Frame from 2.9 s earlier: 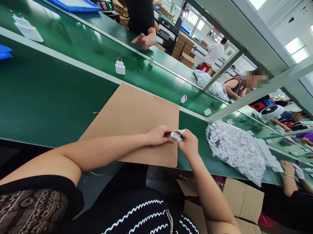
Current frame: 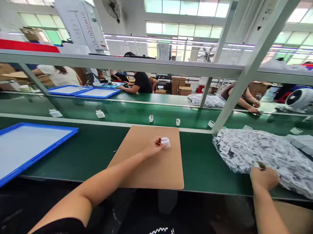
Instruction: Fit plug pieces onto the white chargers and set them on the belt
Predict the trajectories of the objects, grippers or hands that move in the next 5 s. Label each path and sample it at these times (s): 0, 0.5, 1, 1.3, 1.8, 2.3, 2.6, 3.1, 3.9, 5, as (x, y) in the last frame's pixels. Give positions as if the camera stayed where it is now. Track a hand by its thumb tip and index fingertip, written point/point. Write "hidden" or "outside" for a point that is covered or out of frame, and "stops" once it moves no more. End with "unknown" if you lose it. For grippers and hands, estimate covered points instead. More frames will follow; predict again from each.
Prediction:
white charger: (165, 142) (138, 110) (131, 109) stops
white charger: (151, 119) (151, 119) (141, 110) (156, 111) (164, 118) (166, 142) (161, 144) (157, 147) (160, 152) (156, 135)
white charger: (178, 122) (178, 122) (178, 122) (178, 122) (167, 115) (169, 142) (166, 145) stops
white charger: (211, 124) (211, 124) (211, 124) (211, 124) (186, 127) (182, 151) stops
white plug piece: hidden hidden hidden hidden hidden hidden hidden (202, 141) (170, 153) (156, 132)
left hand: (167, 145)/(166, 140) (138, 117)/(134, 115) (144, 118)/(141, 113) (158, 116)/(157, 115) (166, 123)/(166, 120) (171, 149)/(171, 143) (165, 152)/(165, 139) (158, 151)/(160, 147) (156, 154)/(157, 151) (155, 135)/(154, 132)

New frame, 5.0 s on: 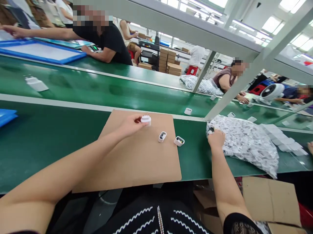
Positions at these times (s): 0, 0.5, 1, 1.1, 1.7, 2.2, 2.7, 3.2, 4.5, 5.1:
white charger: (146, 121) (146, 101) (130, 99) stops
white charger: (162, 136) (162, 136) (162, 136) (162, 136) (162, 136) (162, 136) (162, 136) (162, 136) (162, 140) (160, 145)
white charger: (188, 111) (188, 111) (190, 112) (189, 113) (177, 156) (162, 153) (155, 152) (160, 161) (66, 89) (66, 89)
white plug piece: (146, 118) (147, 98) (130, 96) stops
white plug piece: hidden (207, 126) (208, 135) (209, 136) (205, 139) (162, 153) (154, 151) (163, 159) (62, 85) (62, 85)
white plug piece: hidden hidden hidden hidden hidden hidden hidden hidden (184, 143) (154, 148)
left hand: (150, 124)/(147, 120) (152, 103)/(147, 99) (180, 116)/(178, 111) (179, 115)/(178, 112) (170, 160)/(171, 155) (170, 159)/(168, 155) (169, 158)/(165, 157) (166, 166)/(162, 162) (164, 145)/(168, 138) (163, 150)/(163, 147)
right hand: (212, 133)/(212, 129) (205, 128)/(207, 128) (195, 133)/(196, 133) (196, 133)/(197, 132) (200, 136)/(196, 133) (176, 153)/(171, 149) (174, 154)/(169, 157) (186, 139)/(187, 128) (188, 140)/(184, 137) (172, 145)/(173, 139)

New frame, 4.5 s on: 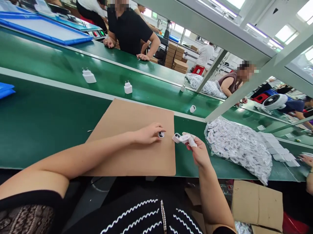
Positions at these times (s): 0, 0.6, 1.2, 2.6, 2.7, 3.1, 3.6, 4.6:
white charger: (161, 135) (159, 139) (155, 139) (153, 137) (154, 139) (153, 126) (137, 90) (125, 86)
white charger: (193, 109) (193, 109) (193, 109) (193, 109) (193, 109) (193, 109) (193, 109) (163, 132)
white plug piece: (184, 138) (155, 139) (147, 136) (150, 135) (154, 136) (154, 122) (138, 86) (125, 83)
left hand: (162, 140)/(167, 134) (161, 145)/(161, 141) (160, 145)/(159, 144) (160, 144)/(157, 144) (160, 145)/(158, 144) (154, 132)/(154, 130) (140, 94)/(134, 89) (160, 135)/(160, 133)
right hand: (187, 137)/(183, 134) (171, 141)/(172, 134) (164, 138)/(160, 135) (168, 139)/(164, 141) (167, 140)/(165, 143) (199, 130)/(200, 126) (216, 137)/(214, 135) (207, 135)/(207, 130)

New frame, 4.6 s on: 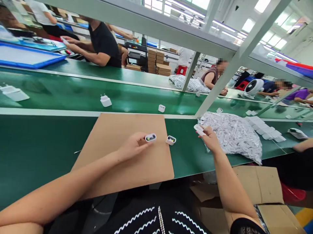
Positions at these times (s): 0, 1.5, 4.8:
white charger: (151, 138) (150, 147) (110, 106)
white charger: (162, 108) (162, 108) (105, 103)
white plug piece: (199, 129) (170, 145) (109, 103)
left hand: (151, 142)/(152, 139) (151, 152)/(151, 148) (114, 107)/(102, 99)
right hand: (198, 131)/(197, 126) (154, 147)/(152, 142) unknown

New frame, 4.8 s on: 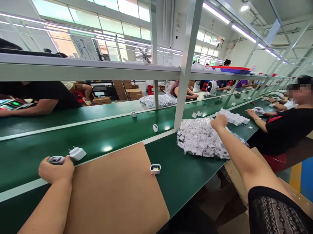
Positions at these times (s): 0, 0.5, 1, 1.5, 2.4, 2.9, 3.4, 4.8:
white charger: (56, 160) (24, 165) (23, 165) (89, 161) (92, 212) (88, 210) (91, 207) (54, 154)
white plug piece: hidden hidden hidden (173, 146) (107, 200) (96, 202) (98, 201) (43, 154)
left hand: (72, 158)/(52, 154) (45, 157)/(25, 164) (53, 155)/(31, 158) (113, 150)/(102, 142) (130, 195)/(128, 182) (127, 193)/(125, 192) (127, 193)/(125, 192) (106, 141)/(94, 134)

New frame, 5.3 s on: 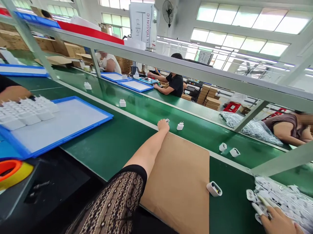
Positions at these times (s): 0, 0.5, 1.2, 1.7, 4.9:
white charger: (167, 121) (182, 144) (185, 182) (186, 182) (168, 127)
white charger: (223, 147) (223, 147) (223, 147) (223, 147) (202, 174)
white plug piece: hidden hidden (215, 199) (202, 191) (167, 125)
white plug piece: (250, 195) (250, 195) (250, 195) (250, 195) (235, 190)
left hand: (168, 123)/(166, 122) (184, 147)/(184, 143) (187, 191)/(190, 180) (186, 190)/(187, 184) (184, 171)/(186, 160)

